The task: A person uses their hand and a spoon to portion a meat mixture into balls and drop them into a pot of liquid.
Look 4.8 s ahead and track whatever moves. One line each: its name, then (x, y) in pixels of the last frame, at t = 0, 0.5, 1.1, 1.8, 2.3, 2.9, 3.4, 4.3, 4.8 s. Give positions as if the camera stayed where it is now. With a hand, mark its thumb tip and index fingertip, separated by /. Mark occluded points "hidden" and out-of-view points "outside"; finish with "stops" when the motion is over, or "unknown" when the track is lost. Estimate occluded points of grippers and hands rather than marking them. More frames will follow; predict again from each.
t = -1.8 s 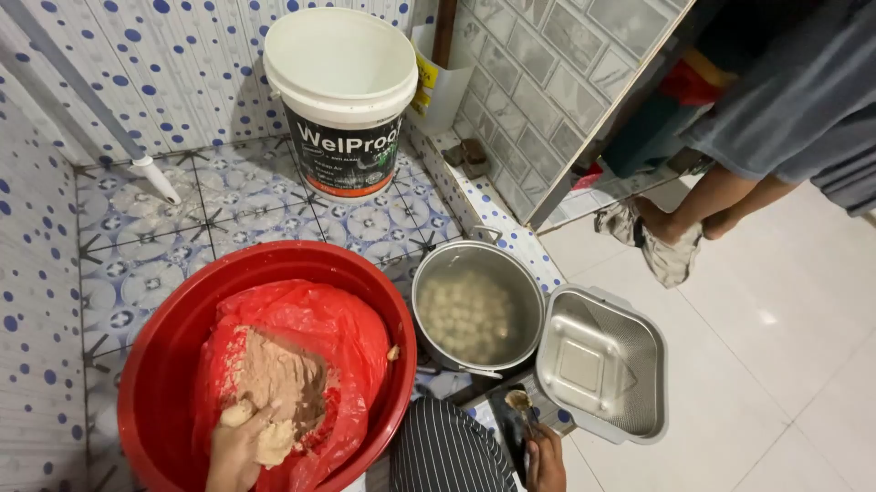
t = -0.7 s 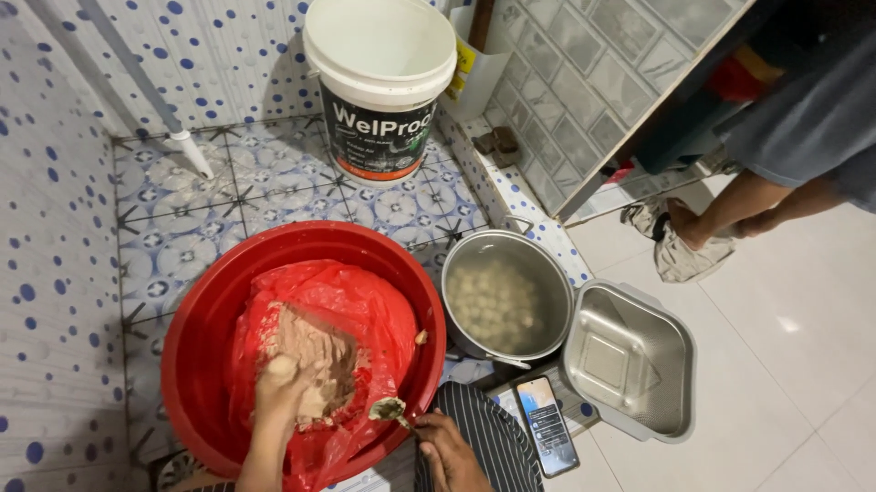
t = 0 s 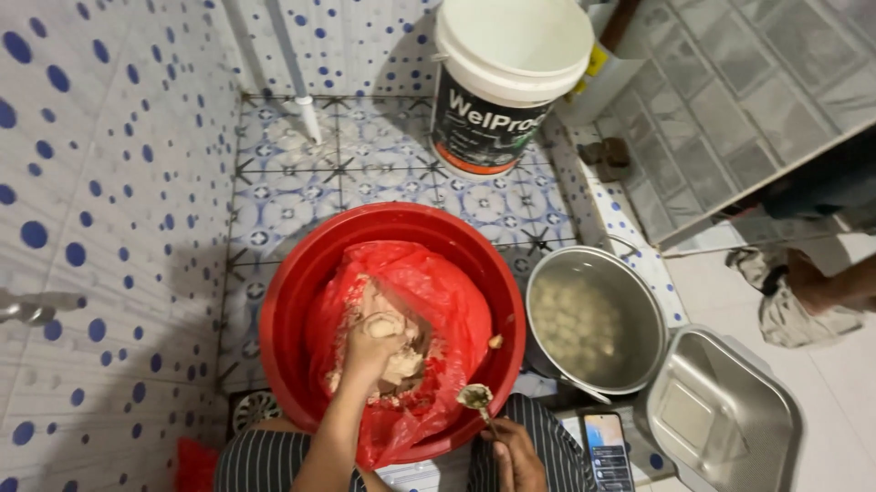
gold metal spoon: (483, 409) (487, 405) (486, 405) (485, 403) (469, 361) (401, 333) (411, 357) (574, 327) (581, 323)
left hand: (407, 339)/(396, 323) (392, 318)/(404, 332) (415, 341)/(399, 346) (404, 349)/(400, 341) (408, 342)/(408, 337) (411, 352)/(405, 343) (400, 357)/(395, 347) (394, 363)/(402, 360) (382, 371)/(388, 345)
right hand: (498, 443)/(484, 440) (499, 438)/(485, 435) (495, 440)/(483, 439) (497, 440)/(485, 437) (489, 410)/(485, 390) (450, 370)/(441, 345) (441, 384)/(434, 370) (596, 352)/(591, 344) (603, 352)/(598, 345)

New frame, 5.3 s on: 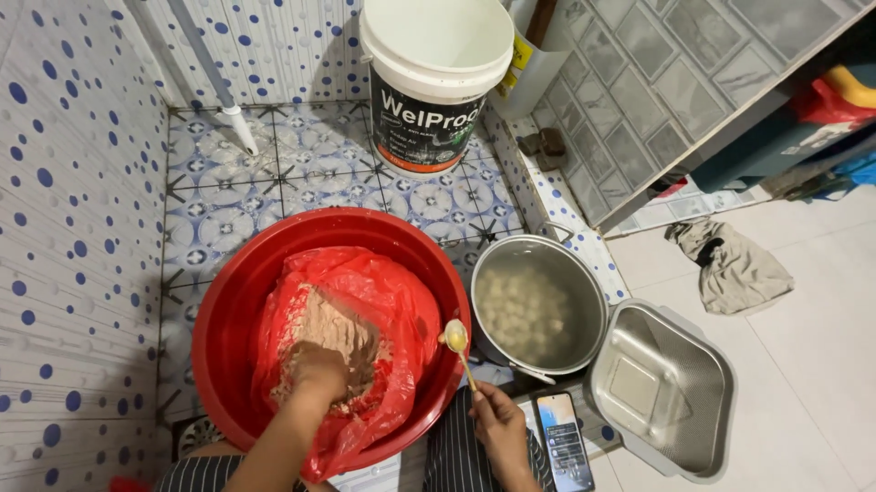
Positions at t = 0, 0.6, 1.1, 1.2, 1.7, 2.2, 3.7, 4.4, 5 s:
gold metal spoon: (461, 353) (458, 345) (461, 346) (460, 346) (459, 344) (458, 344) (459, 348) (457, 349) (380, 330)
pale meatball: hidden hidden hidden hidden hidden hidden (315, 364) (321, 362) (325, 345)
left hand: (330, 375)/(316, 354) (325, 364)/(334, 353) (335, 368)/(321, 354) (339, 368)/(309, 350) (339, 364)/(333, 356) (316, 357)/(319, 374) (349, 364)/(336, 365) (351, 367)/(335, 351) (362, 353)/(357, 333)
right hand: (478, 396)/(471, 385) (475, 388)/(471, 375) (477, 388)/(474, 378) (477, 387)/(473, 377) (474, 384)/(474, 374) (475, 386)/(472, 375) (474, 388)/(469, 377) (473, 391)/(470, 380) (422, 377)/(413, 353)

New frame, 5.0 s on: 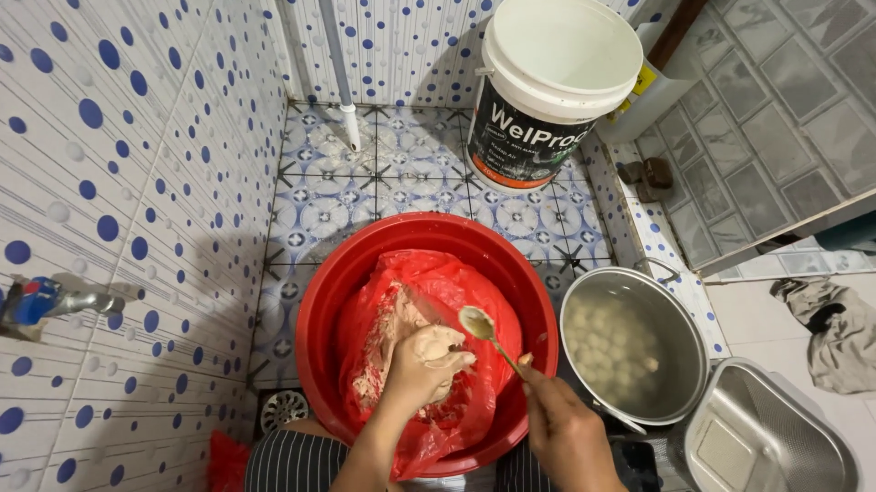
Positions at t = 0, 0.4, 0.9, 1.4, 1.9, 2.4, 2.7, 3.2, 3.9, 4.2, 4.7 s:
gold metal spoon: (493, 339) (462, 340) (459, 364) (568, 347) (628, 368) (615, 382) (622, 396) (622, 399) (605, 397) (549, 395) (515, 397)
pale meatball: (431, 344) (431, 347) (436, 352) (553, 326) hidden hidden hidden hidden hidden hidden hidden
left hand: (467, 358)/(461, 338) (469, 356)/(461, 354) (439, 370)/(437, 356) (445, 379)/(431, 347) (437, 383)/(433, 377) (505, 366)/(514, 363) (518, 359)/(511, 364) (526, 358)/(512, 361) (483, 308)/(485, 312) (439, 394)/(436, 356) (416, 378)/(408, 369)
right hand: (532, 395)/(525, 368) (516, 395)/(499, 360) (495, 405)/(485, 388) (599, 384)/(592, 374) (651, 397)/(645, 392) (639, 434)/(638, 418) (646, 453)/(643, 438) (646, 454)/(645, 443) (629, 453)/(627, 439) (568, 452)/(568, 434) (539, 447)/(531, 429)

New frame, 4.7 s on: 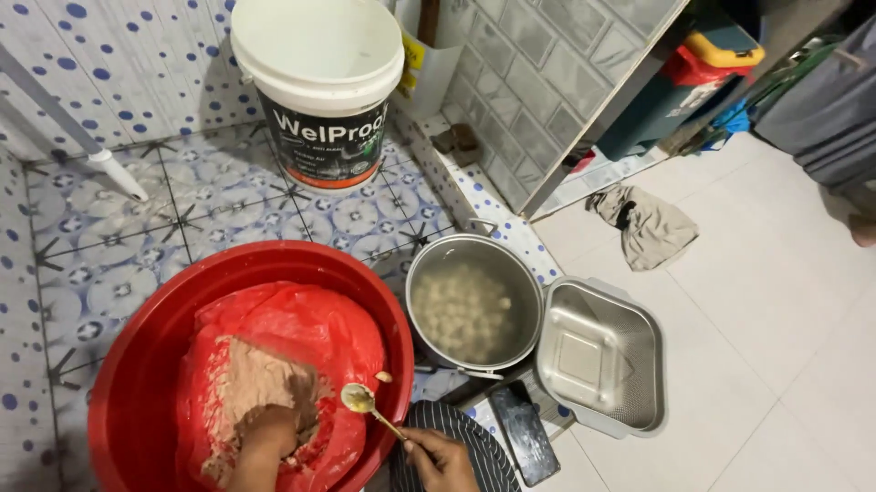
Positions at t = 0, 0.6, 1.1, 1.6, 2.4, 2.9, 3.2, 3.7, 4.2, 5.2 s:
gold metal spoon: (374, 411) (378, 403) (383, 404) (382, 406) (384, 403) (382, 403) (383, 403) (382, 404) (381, 406) (275, 431)
pale meatball: hidden hidden hidden (228, 430) (241, 431) (228, 436) (242, 434) (227, 438) (241, 438) (256, 435)
left hand: (290, 430)/(281, 424) (263, 415)/(268, 400) (224, 421)/(221, 399) (266, 424)/(253, 410) (276, 427)/(269, 422) (261, 429)/(260, 413) (276, 428)/(262, 415) (262, 419)/(264, 417) (275, 426)/(263, 420) (285, 434)/(278, 413)
right hand: (410, 448)/(398, 434) (414, 442)/(406, 425) (415, 443)/(409, 427) (414, 445)/(408, 429) (417, 443)/(413, 426) (416, 443)/(410, 426) (415, 443)/(411, 426) (414, 443)/(408, 427) (413, 444)/(407, 428) (333, 462)/(308, 440)

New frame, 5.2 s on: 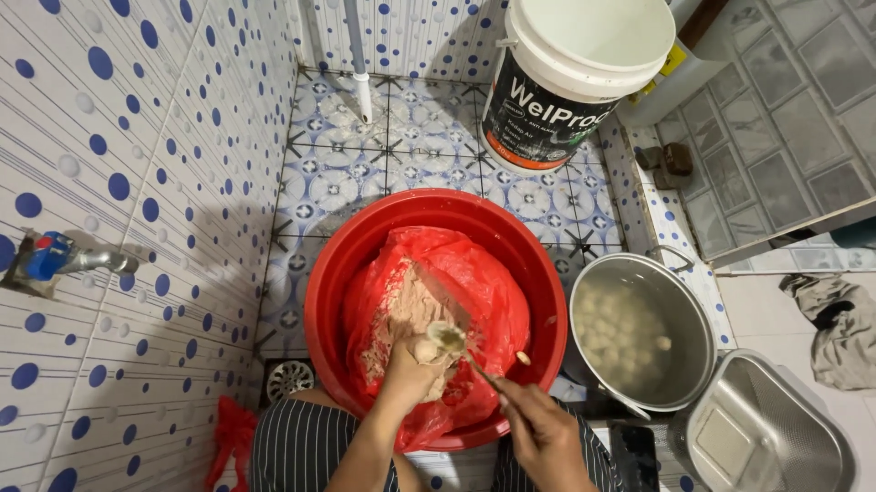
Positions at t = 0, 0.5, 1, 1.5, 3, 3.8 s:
gold metal spoon: (467, 357) (481, 345) (467, 342) (466, 359) (562, 348) (511, 406)
left hand: (449, 362)/(447, 341) (463, 359)/(458, 332) (462, 360)/(455, 344) (449, 356)/(448, 348) (445, 340)/(428, 351) (487, 369)/(484, 354)
right hand: (506, 408)/(495, 379) (519, 400)/(510, 373) (511, 392)/(498, 361) (504, 404)/(481, 368) (588, 391)/(578, 372) (542, 436)/(527, 425)

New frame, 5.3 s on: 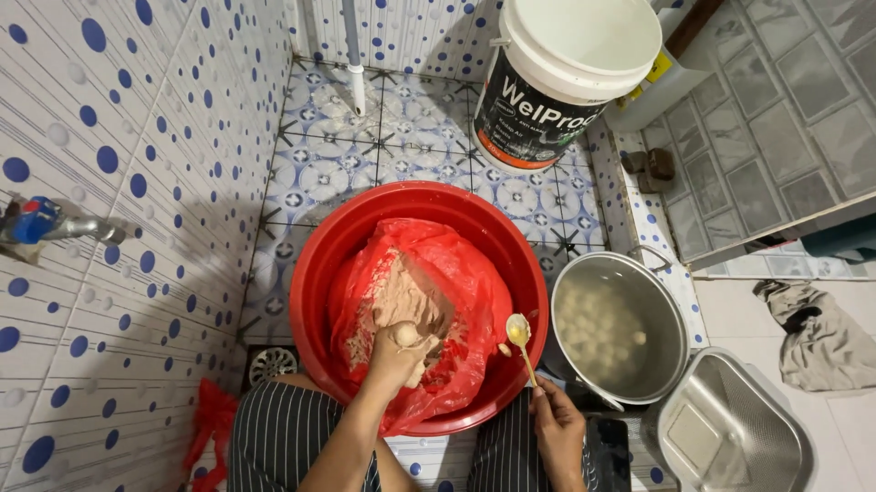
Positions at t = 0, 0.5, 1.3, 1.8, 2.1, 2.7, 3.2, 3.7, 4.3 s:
gold metal spoon: (523, 347) (522, 349) (521, 351) (521, 351) (520, 350) (521, 350) (522, 351) (522, 351) (488, 335)
left hand: (431, 343)/(426, 341) (438, 344)/(437, 337) (421, 322)/(429, 343) (435, 349)/(428, 346) (430, 331)/(430, 336) (434, 354)/(431, 344) (426, 325)/(427, 347) (433, 353)/(431, 341) (443, 340)/(437, 339)
right hand: (538, 392)/(533, 378) (537, 393)/(533, 379) (537, 393)/(533, 380) (536, 394)/(533, 379) (536, 393)/(532, 380) (536, 393)/(532, 379) (537, 393)/(533, 379) (536, 393)/(533, 378) (515, 380)/(513, 360)

